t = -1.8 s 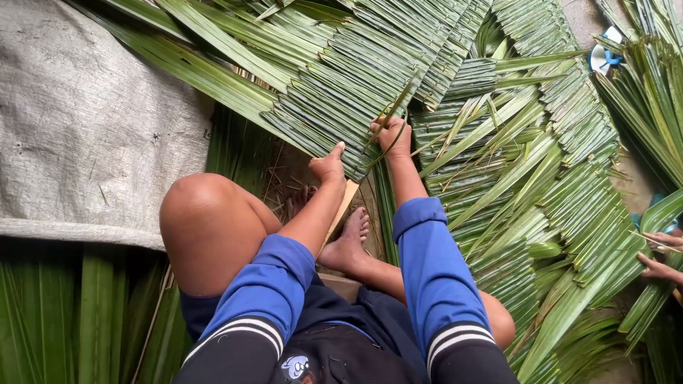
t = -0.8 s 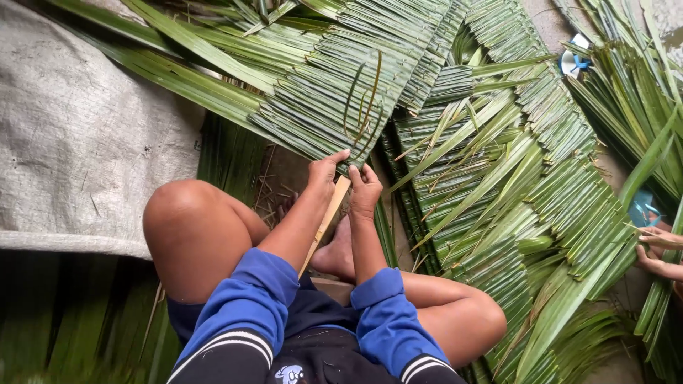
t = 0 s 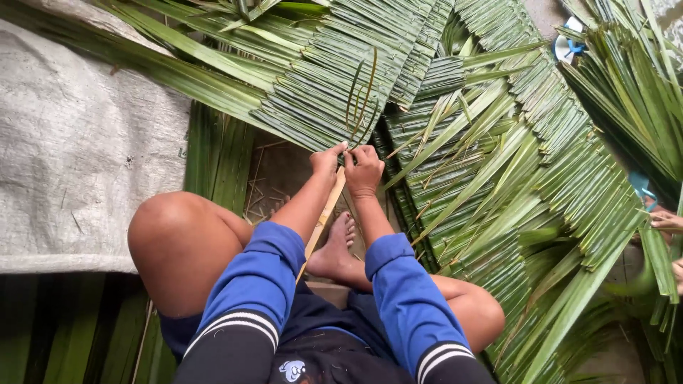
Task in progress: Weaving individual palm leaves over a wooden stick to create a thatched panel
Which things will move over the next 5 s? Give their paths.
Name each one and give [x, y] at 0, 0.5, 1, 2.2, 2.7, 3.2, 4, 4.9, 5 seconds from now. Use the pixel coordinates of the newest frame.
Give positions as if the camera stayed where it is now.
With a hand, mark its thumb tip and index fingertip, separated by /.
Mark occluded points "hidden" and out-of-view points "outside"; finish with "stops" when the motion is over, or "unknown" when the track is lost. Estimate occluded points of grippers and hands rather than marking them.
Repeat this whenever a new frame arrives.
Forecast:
thin stitching strip: [365, 101] [363, 111] [367, 103] [364, 109] [358, 103] [362, 117] [347, 106] [333, 103] [337, 104]
right hand: [343, 152]/[348, 153] [344, 160]/[347, 163] [343, 148]/[348, 150] [345, 158]/[346, 159] [342, 159]/[343, 152] [333, 176]/[334, 174] [338, 162]/[342, 151] [339, 170]/[334, 178] [342, 171]/[336, 184]

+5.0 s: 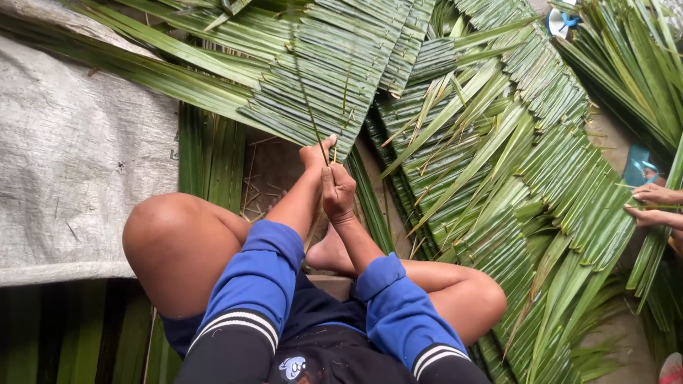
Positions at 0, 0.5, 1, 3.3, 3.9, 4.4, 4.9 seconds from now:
thatched palm panel on a wooden stick: [329, 73] [324, 79] [320, 85] stops
thin stitching strip: [306, 101] [328, 121] stops
long green palm leaf: hidden hidden hidden [576, 210] [454, 222] [389, 210] [370, 209]
long green palm leaf: hidden hidden hidden [657, 234] [357, 221] [517, 224] [380, 221]
left hand: [335, 139]/[323, 150] [333, 129]/[322, 143] [241, 190]/[217, 171] [366, 210]/[375, 200] [391, 249]/[378, 218] [333, 203]/[339, 209] [319, 202]/[321, 203]
right hand: [327, 167]/[322, 180] [327, 192]/[341, 169] [364, 222]/[376, 208] [624, 207]/[627, 198] [393, 245]/[387, 226] [536, 246]/[539, 244] [377, 207]/[388, 210]

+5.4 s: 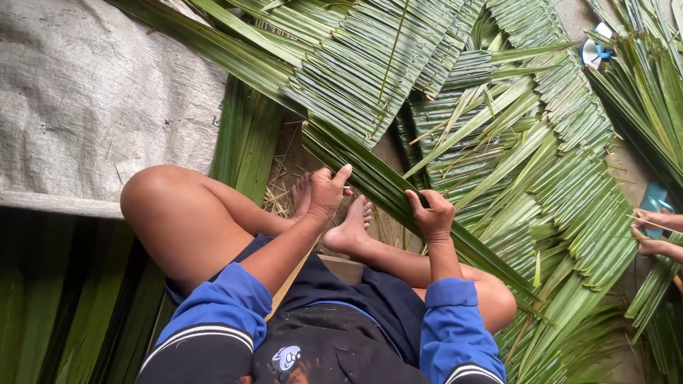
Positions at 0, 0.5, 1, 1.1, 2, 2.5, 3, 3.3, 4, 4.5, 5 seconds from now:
long green palm leaf: [397, 194] [384, 188] [391, 176] [390, 175] [387, 172] [388, 171] [382, 171] [372, 170] [328, 140] [302, 121] [259, 124]
long green palm leaf: [403, 207] [388, 198] [393, 187] [392, 185] [388, 182] [388, 179] [381, 179] [367, 174] [321, 149] [297, 130] [256, 134]
left hand: [345, 171]/[345, 173] [326, 152]/[319, 163] [306, 125]/[295, 133] [305, 123]/[294, 131] [303, 117]/[292, 122] [337, 132]/[323, 143] [357, 148]/[344, 154] [355, 150]/[342, 157] [355, 153]/[341, 164] [318, 107]/[301, 123] [298, 117]/[288, 133]
right hand: [407, 192]/[418, 196] [394, 190]/[399, 181] [387, 169]/[386, 152] [383, 167]/[383, 152] [379, 161]/[380, 149] [381, 158]/[382, 147] [384, 163]/[386, 153] [372, 168]/[374, 167] [364, 146]/[369, 149] [362, 143]/[367, 145] [372, 146]/[367, 151]

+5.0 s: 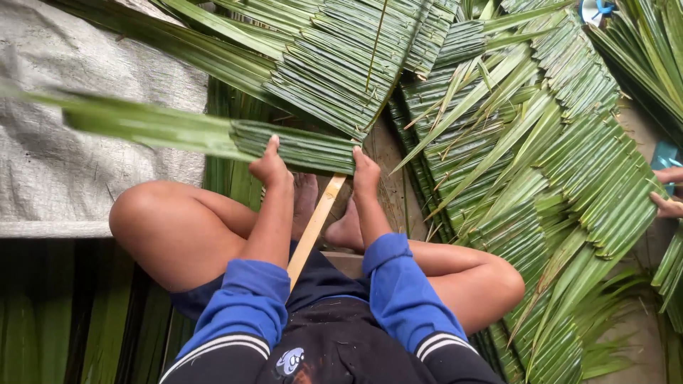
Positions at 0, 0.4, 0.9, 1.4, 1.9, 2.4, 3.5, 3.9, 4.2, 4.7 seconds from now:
thatched palm panel on a wooden stick: [350, 62] [350, 62] [350, 62] [350, 62] [350, 62] [350, 62] [342, 71] [344, 74] [343, 69] [346, 59]
thin stitching strip: [403, 62] [403, 62] [403, 62] [403, 62] [403, 62] [403, 62] [403, 62] [403, 62] [391, 54] [407, 32]
long green palm leaf: [240, 139] [241, 139] [246, 167] [242, 135] [239, 142] [239, 142] [248, 117] [256, 102] [252, 97] [249, 99]
long green palm leaf: [238, 149] [238, 150] [244, 177] [240, 144] [237, 151] [237, 152] [245, 128] [252, 111] hidden hidden
left hand: [278, 129]/[270, 145] [277, 133]/[267, 150] [280, 147]/[268, 168] [278, 129]/[268, 144] [275, 132]/[264, 148] [273, 135]/[265, 149] [313, 123]/[303, 141] [332, 124]/[316, 134] [328, 122]/[314, 134] [322, 123]/[311, 136]
right hand: [359, 149]/[355, 154] [363, 156]/[352, 162] [366, 155]/[355, 160] [365, 143]/[351, 139] [363, 152]/[357, 140] [365, 149]/[374, 134] [364, 141]/[364, 137] [364, 138]/[364, 140] [372, 120]/[380, 113] [365, 87]/[364, 81]

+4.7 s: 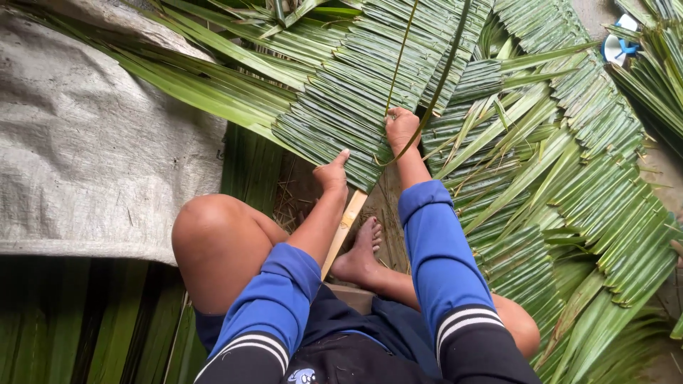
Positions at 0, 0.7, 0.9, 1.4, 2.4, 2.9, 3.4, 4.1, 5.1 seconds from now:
thin stitching strip: [440, 85] [404, 38] [377, 78] [394, 191] [416, 111] [410, 122] [386, 100] hidden [417, 103]
long green palm leaf: [277, 126] [279, 121] [279, 128] [277, 129] [277, 121] [277, 122] [276, 120] [292, 114] [285, 121]
left hand: [345, 151]/[333, 163] [346, 151]/[335, 163] [347, 151]/[335, 166] [346, 153]/[335, 166] [346, 150]/[335, 163] [346, 148]/[335, 161] [353, 134]/[341, 146] [364, 131]/[350, 144] [357, 134]/[342, 149]
right hand: [387, 120]/[387, 114] [396, 96]/[396, 103] [403, 112]/[402, 114] [377, 160]/[376, 158] [377, 159]/[377, 157] [376, 158]/[377, 158] [380, 164]/[384, 157] [361, 197]/[367, 188] [366, 173]/[371, 168]

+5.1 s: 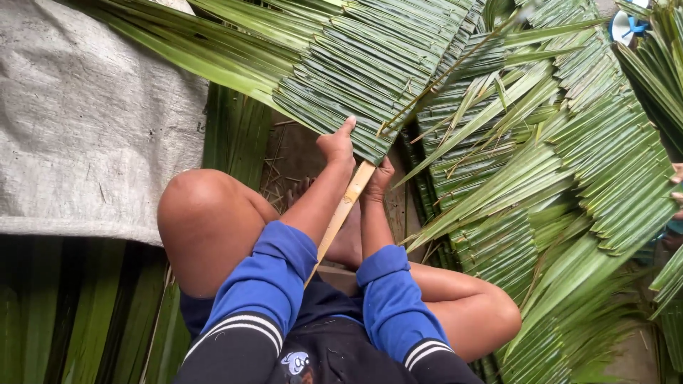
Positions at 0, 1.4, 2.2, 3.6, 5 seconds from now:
thatched palm panel on a wooden stick: [368, 73] [380, 72] [378, 72] [371, 73] [387, 49]
thin stitching strip: [443, 77] [444, 88] [426, 93] [417, 111] [424, 64]
long green palm leaf: [277, 94] [285, 98] [283, 103] [278, 104] [295, 65]
left hand: [356, 112]/[338, 127] [356, 125]/[342, 139] [357, 127]/[343, 142] [366, 141]/[353, 147] [395, 104]/[379, 111]
right hand: [362, 154]/[368, 149] [383, 148]/[381, 149] [430, 104]/[429, 94] [441, 102]/[446, 93] [414, 112]/[419, 105]

